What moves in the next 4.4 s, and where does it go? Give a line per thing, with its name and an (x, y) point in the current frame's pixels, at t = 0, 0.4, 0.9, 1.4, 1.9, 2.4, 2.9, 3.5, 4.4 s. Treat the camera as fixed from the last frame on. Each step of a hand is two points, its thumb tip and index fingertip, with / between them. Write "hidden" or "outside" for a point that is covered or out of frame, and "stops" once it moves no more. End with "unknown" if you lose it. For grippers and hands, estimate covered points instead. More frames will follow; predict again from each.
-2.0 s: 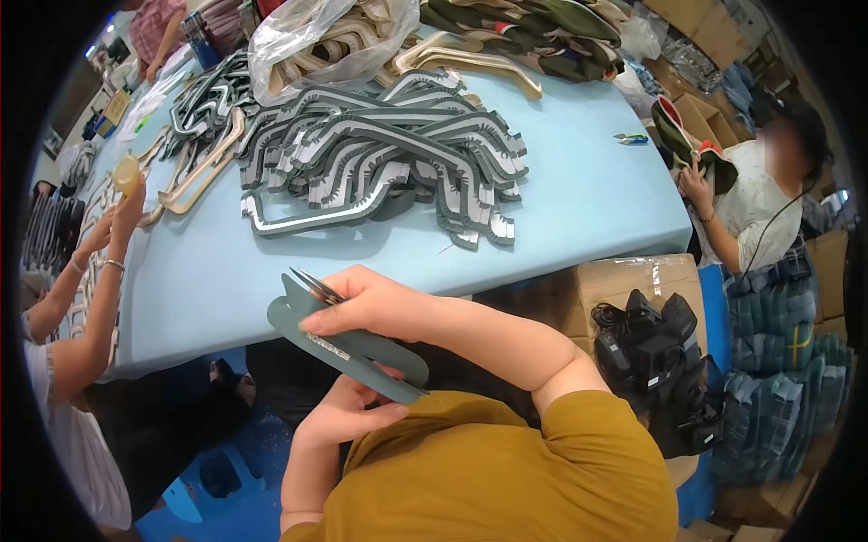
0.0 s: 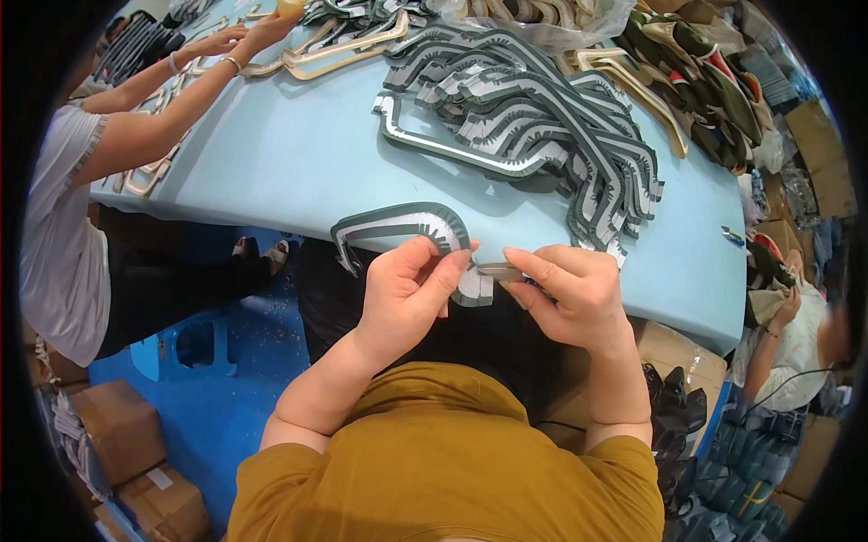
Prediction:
metal thread snips: (505, 272) (527, 266) (510, 276) (503, 275) (505, 277) (561, 280) (550, 342) (521, 287) (506, 277)
gray-green and white curved fabric strip: (414, 220) (394, 242) (385, 288) (390, 294) (389, 296) (418, 324) (457, 293) (443, 239) (452, 239)
left hand: (462, 258)/(472, 251) (450, 262)/(452, 238) (452, 275)/(460, 261) (459, 281)/(471, 269) (463, 280)/(476, 271) (489, 319)/(498, 296) (486, 326)/(503, 354) (451, 253)/(464, 267) (463, 258)/(474, 272)
right hand: (521, 286)/(518, 257) (529, 281)/(533, 246) (517, 290)/(522, 257) (515, 291)/(519, 258) (515, 289)/(518, 265) (520, 295)/(518, 281) (527, 298)/(527, 281) (508, 296)/(521, 258) (506, 292)/(515, 262)

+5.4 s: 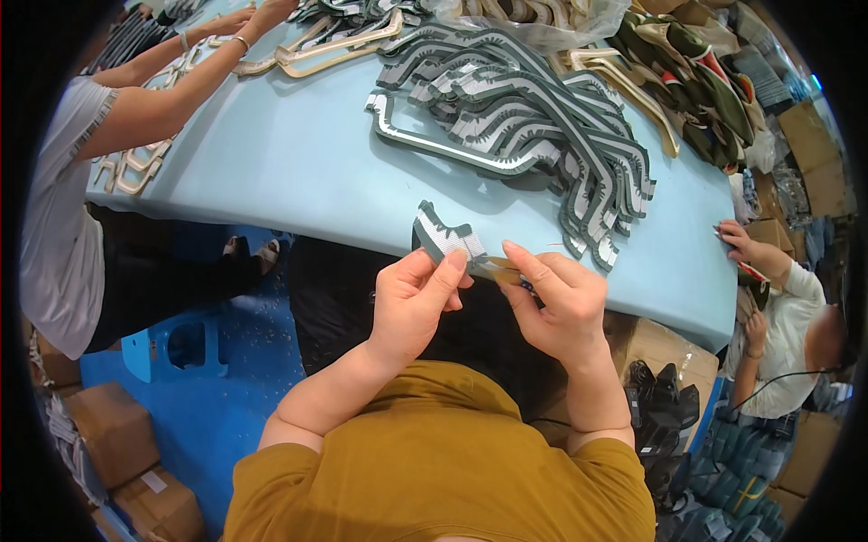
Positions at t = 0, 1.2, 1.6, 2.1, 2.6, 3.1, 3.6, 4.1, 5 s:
metal thread snips: (503, 271) (538, 268) (534, 285) (516, 271) (512, 281) (537, 258) (591, 263) (637, 288) (627, 286)
gray-green and white curved fabric strip: (439, 236) (481, 317) (471, 322) (472, 328) (468, 337) (461, 336) (501, 273) outside hidden
gray-green and white curved fabric strip: (563, 115) (563, 115) (563, 115) (563, 115) (563, 115) (563, 115) (563, 115) (563, 115) (591, 81)
left hand: (459, 258)/(471, 260) (466, 254)/(463, 241) (470, 271)/(477, 268) (472, 275)/(483, 261) (474, 287)/(487, 277) (468, 280)/(477, 261) (451, 309)/(461, 262) outside (579, 124)/(586, 120)
right hand: (513, 282)/(511, 248) (504, 276)/(510, 285) (531, 294)/(530, 258) (528, 280)/(527, 254) (532, 290)/(520, 265) (517, 277)/(526, 253) (605, 202)/(592, 200) (637, 258)/(631, 261) (646, 263)/(641, 264)

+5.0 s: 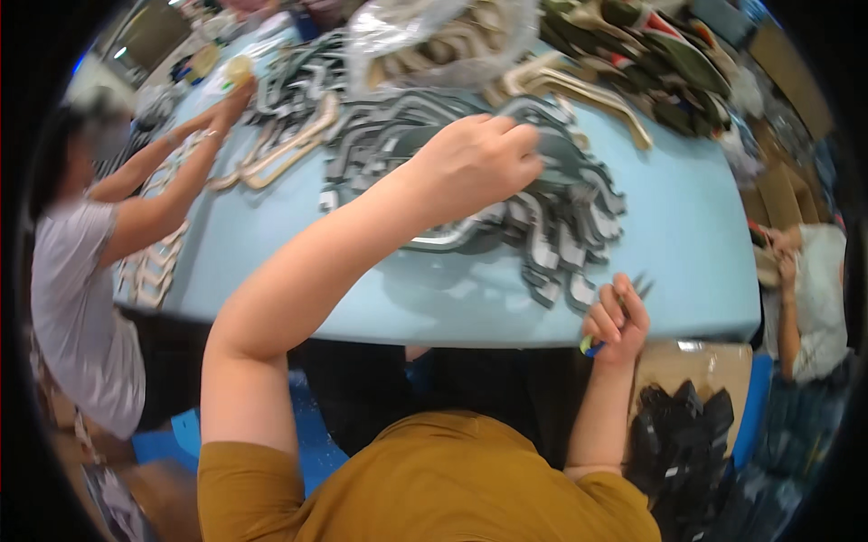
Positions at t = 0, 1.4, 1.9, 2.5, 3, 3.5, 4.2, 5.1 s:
metal thread snips: (613, 320) (459, 395) (427, 355) (413, 363) (457, 344) (452, 351) (463, 348) (462, 349)
gray-green and white curved fabric strip: (468, 144) (348, 407) (357, 407) (362, 428) (362, 427) (363, 427) (369, 429) (415, 370)
left hand: (507, 171)/(512, 166) (360, 355)/(369, 341) (371, 356)/(386, 340) (392, 374)/(406, 359) (389, 367)/(405, 356) (381, 365)/(394, 356) (390, 367)/(403, 360) (406, 379)/(405, 361)
right hand: (631, 288)/(624, 292) (456, 368)/(440, 395) (450, 365)/(425, 334) (445, 367)/(413, 348) (467, 353)/(447, 328) (472, 358)/(448, 337) (470, 368)/(460, 330) (442, 371)/(440, 354)

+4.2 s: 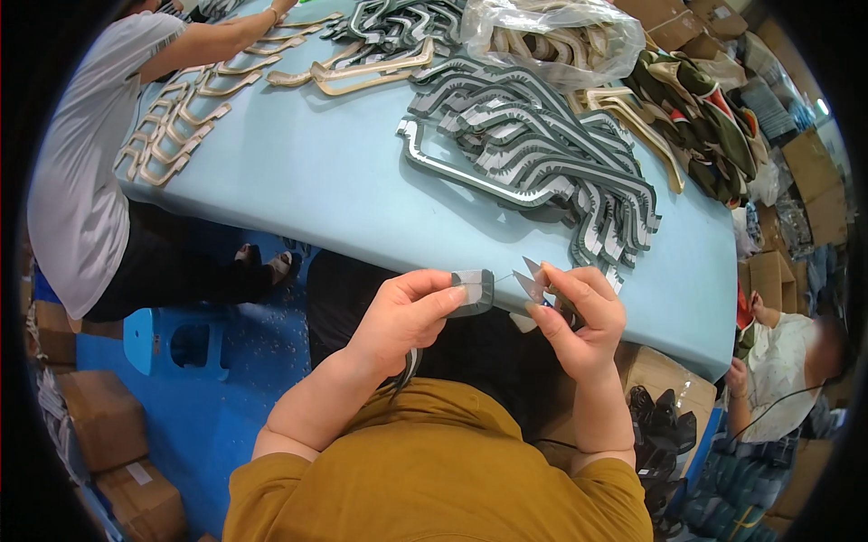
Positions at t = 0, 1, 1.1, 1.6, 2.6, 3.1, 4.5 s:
metal thread snips: (538, 289) (537, 290) (552, 289) (526, 290) (504, 295) (505, 297) (527, 292)
gray-green and white curved fabric strip: (412, 356) (488, 299) (486, 303) (459, 315) (458, 321) (462, 325) (467, 337)
left hand: (458, 292)/(467, 291) (467, 310)/(479, 288) (461, 313)/(470, 280) (468, 292)/(475, 288) (469, 292)/(475, 287) (473, 295)/(480, 290) (480, 313)/(490, 299)
right hand: (536, 311)/(544, 270) (511, 307)/(512, 291) (520, 306)/(521, 295) (520, 303)/(529, 271) (523, 313)/(518, 274) (524, 314)/(520, 277) (530, 305)/(529, 272)

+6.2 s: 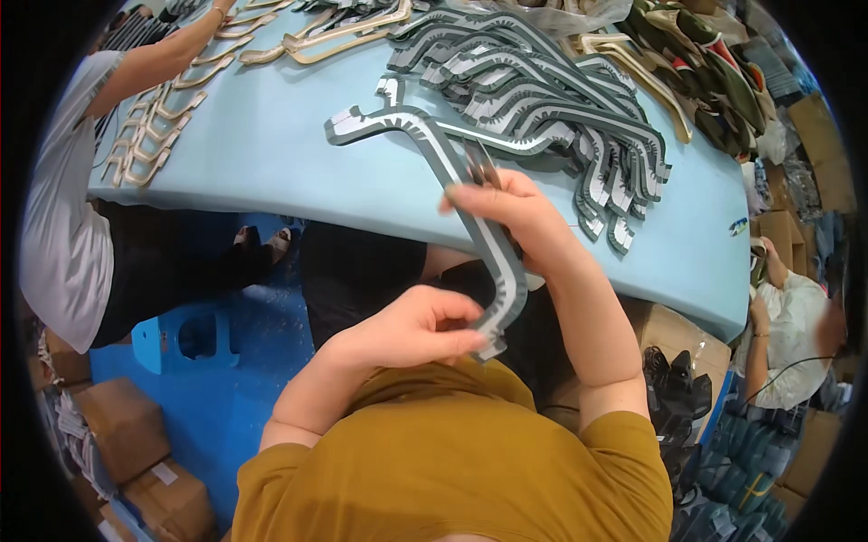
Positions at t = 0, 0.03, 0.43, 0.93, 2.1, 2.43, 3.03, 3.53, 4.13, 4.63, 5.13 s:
metal thread snips: (483, 169) (481, 167) (535, 269) (508, 279) (519, 262) (543, 238) (518, 237) (522, 224) (512, 257) (552, 238) (515, 249)
gray-green and white curved fabric strip: (461, 192) (461, 194) (397, 175) (401, 172) (394, 171) (397, 172) (394, 166) (401, 166) (398, 168) (400, 169) (399, 175)
left hand: (478, 341)/(484, 333) (480, 331)/(486, 331) (456, 256)/(468, 261) (461, 247)/(473, 249) (465, 239)/(474, 242) (477, 251)/(482, 240) (473, 263)/(471, 248) (477, 256)/(470, 257) (476, 251)/(471, 249) (477, 258)/(466, 257) (446, 254)/(453, 249)
right hand: (464, 195)/(457, 202) (461, 181)/(451, 188) (536, 283)/(537, 250) (524, 295)/(522, 266) (533, 280)/(528, 245) (520, 251)/(516, 254) (487, 244)/(508, 258) (497, 237)/(498, 244) (521, 271)/(522, 240) (535, 245)/(542, 228) (483, 267)/(495, 270)

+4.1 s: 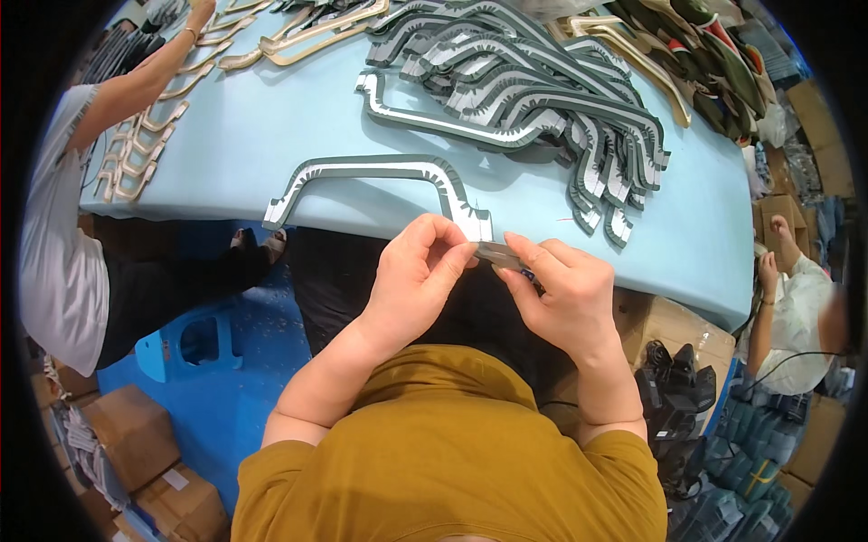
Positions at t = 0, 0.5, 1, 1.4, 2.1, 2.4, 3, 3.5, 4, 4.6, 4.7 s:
metal thread snips: (503, 256) (546, 235) (506, 247) (486, 262) (478, 269) (476, 271) (476, 284) (529, 259) (491, 270) (488, 278) (488, 278)
gray-green and white curved fabric strip: (380, 167) (381, 168) (380, 175) (347, 176) (363, 180) (367, 179) (367, 177) (352, 229) (342, 350) stops
left hand: (466, 251)/(461, 248) (467, 258)/(455, 257) (433, 255)/(442, 249) (416, 256)/(421, 254) (430, 270)/(438, 265) (434, 269)/(441, 268) (442, 251)/(452, 261) (445, 269)/(440, 246) (440, 289)/(445, 267) (446, 292)/(451, 274) (447, 293)/(451, 273)
right hand: (514, 270)/(514, 237) (527, 242)/(535, 223) (473, 268)/(486, 270) (495, 277)/(489, 247) (491, 278)/(482, 257) (494, 277)/(481, 257) (469, 277)/(472, 260) (512, 269)/(525, 240) (509, 286)/(498, 253) (500, 293)/(499, 266) (506, 291)/(499, 262)

